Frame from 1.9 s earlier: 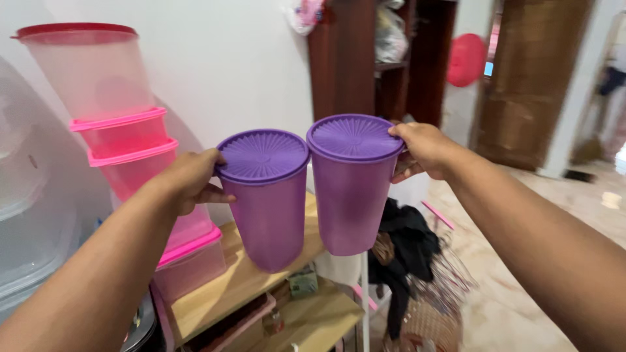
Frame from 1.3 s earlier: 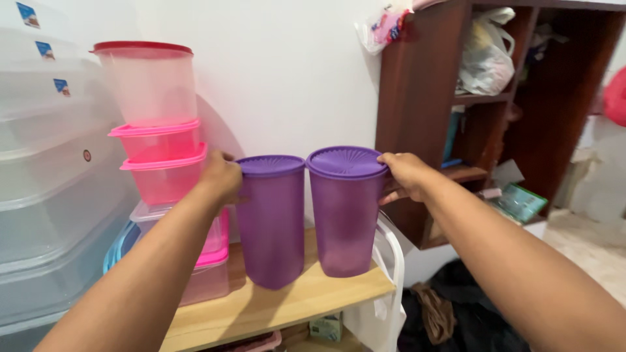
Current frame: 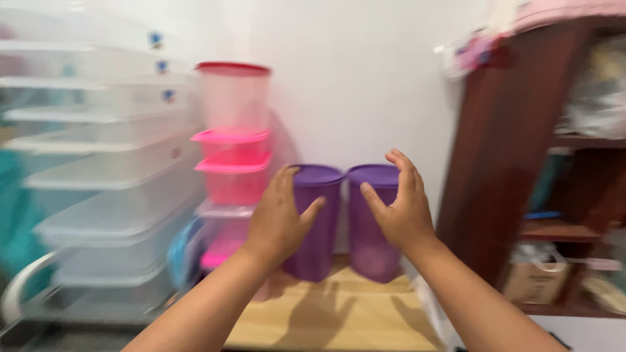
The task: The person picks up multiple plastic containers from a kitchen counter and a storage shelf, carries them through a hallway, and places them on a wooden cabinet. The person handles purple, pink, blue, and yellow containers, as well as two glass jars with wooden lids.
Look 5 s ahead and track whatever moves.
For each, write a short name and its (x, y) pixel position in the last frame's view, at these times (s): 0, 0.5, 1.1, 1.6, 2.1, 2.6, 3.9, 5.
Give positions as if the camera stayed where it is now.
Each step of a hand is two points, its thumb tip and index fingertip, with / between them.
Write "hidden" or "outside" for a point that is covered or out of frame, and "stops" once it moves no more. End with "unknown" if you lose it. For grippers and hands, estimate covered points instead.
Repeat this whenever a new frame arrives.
left hand: (321, 199)/(294, 164) outside unknown
right hand: (365, 188)/(392, 154) outside outside outside outside outside outside outside

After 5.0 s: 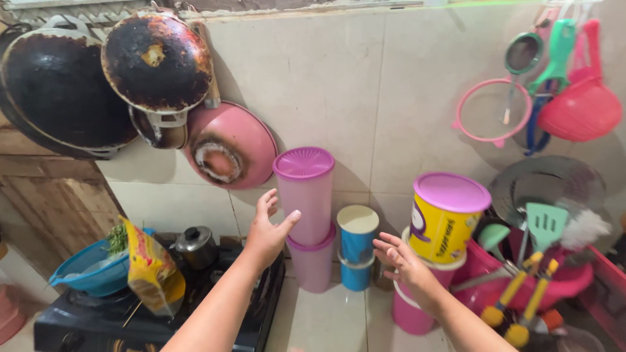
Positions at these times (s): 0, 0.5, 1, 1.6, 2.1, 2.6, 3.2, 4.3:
tall light pink canister with magenta lid: (306, 196) (310, 199) (298, 200) (242, 258) (367, 333) hidden hidden hidden
tall light pink canister with magenta lid: (312, 261) (312, 261) (312, 272) (333, 281) outside hidden hidden hidden
left hand: (296, 217)/(272, 194) (285, 173)/(283, 184) (260, 176)/(265, 184) (192, 213)/(197, 223) (342, 263)/(340, 272) unknown
right hand: (391, 250)/(382, 236) (364, 230)/(358, 227) (330, 248)/(335, 255) (357, 267)/(357, 274) outside unknown

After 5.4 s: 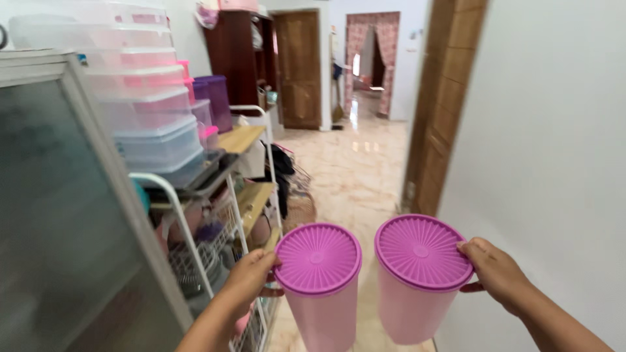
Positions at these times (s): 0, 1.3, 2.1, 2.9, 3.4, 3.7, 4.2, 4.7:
tall light pink canister with magenta lid: (320, 286) (244, 102) (237, 105) (252, 96) (256, 94) (256, 94) hidden hidden
tall light pink canister with magenta lid: (419, 280) (270, 100) (248, 103) (250, 99) (251, 100) (251, 100) hidden hidden
left hand: (276, 255)/(280, 265) (217, 81)/(216, 88) (205, 84)/(203, 94) (243, 88)/(217, 85) (245, 85)/(220, 79) (243, 95)/(225, 98) (353, 237)/(333, 280) unknown
right hand: (461, 241)/(459, 263) (281, 75)/(278, 80) (250, 72)/(245, 80) (252, 70)/(243, 76) (269, 65)/(262, 57) (272, 80)/(256, 79) (256, 171)/(213, 200) unknown

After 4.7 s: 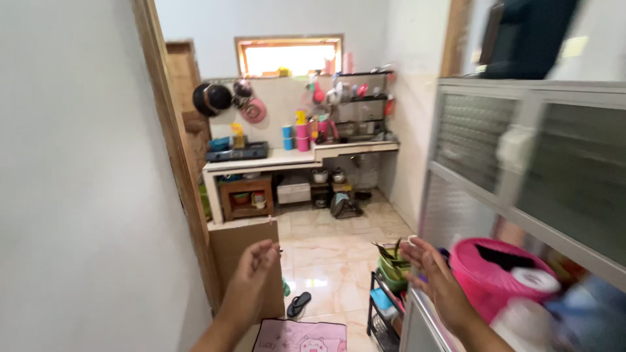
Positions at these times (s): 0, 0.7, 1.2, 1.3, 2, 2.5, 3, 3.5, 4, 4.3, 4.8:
yellow Tupperware canister with purple lid: (301, 117) (301, 117) (301, 117) (301, 117) (301, 117) (301, 117) (301, 117) (301, 117) (304, 116) (301, 111) (287, 121)
left hand: (268, 250)/(273, 242) (274, 155)/(275, 155) (297, 135)/(296, 137) (296, 136)/(296, 138) (290, 122)/(289, 125) (288, 116)/(287, 118) (282, 111)/(283, 113) (286, 113)/(286, 115) (288, 113)/(288, 115) (290, 112)/(288, 112) (288, 117)/(283, 113)
right hand: (431, 252)/(411, 241) (348, 158)/(346, 160) (349, 132)/(346, 136) (345, 130)/(342, 133) (326, 120)/(324, 123) (317, 111)/(316, 114) (307, 111)/(307, 114) (304, 113)/(308, 109) (301, 111)/(306, 108) (299, 107)/(304, 104) (296, 110)/(299, 110)

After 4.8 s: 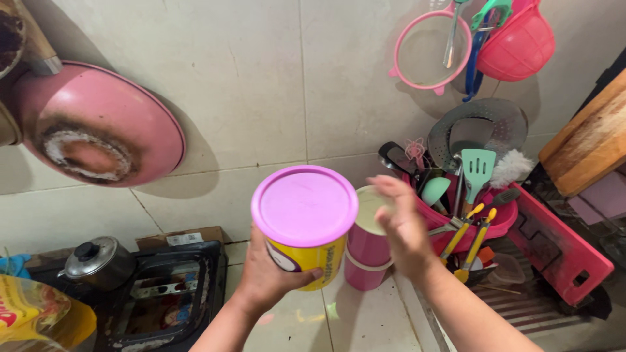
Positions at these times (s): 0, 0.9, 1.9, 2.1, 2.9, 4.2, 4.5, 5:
yellow Tupperware canister with purple lid: (304, 230) (258, 246) (294, 280) (293, 287) (258, 314) outside outside hidden
pink canister with cream lid: (372, 235) (369, 228) (293, 213) (286, 219) (236, 239) outside hidden hidden
pink canister with cream lid: (365, 273) (365, 273) (365, 273) (365, 273) (368, 258) outside hidden hidden
left hand: (319, 273)/(276, 215) (275, 279)/(225, 238) (310, 306)/(257, 243) (312, 310)/(259, 250) (283, 324)/(230, 279) outside unknown
right hand: (378, 214)/(387, 181) (403, 212)/(400, 218) (338, 160)/(335, 173) (328, 158)/(327, 176) (383, 257)/(389, 262) unknown

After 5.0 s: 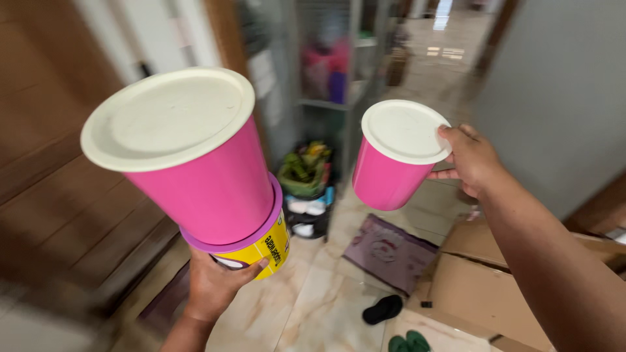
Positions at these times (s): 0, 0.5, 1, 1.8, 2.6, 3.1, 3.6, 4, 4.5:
yellow Tupperware canister with purple lid: (246, 244) (337, 118) (412, 69) (447, 9) outside outside outside outside outside
pink canister with cream lid: (194, 156) (336, 59) (413, 28) outside outside outside outside stops
pink canister with cream lid: (398, 154) (455, 122) (500, 82) (507, 22) outside outside outside outside outside
left hand: (265, 261)/(223, 224) (341, 129)/(330, 101) (414, 78)/(405, 59) (450, 13)/(443, 1) outside outside outside outside outside
right hand: (444, 127)/(438, 136) (490, 90)/(484, 101) (530, 49)/(524, 60) outside/(523, 2) outside outside outside outside outside

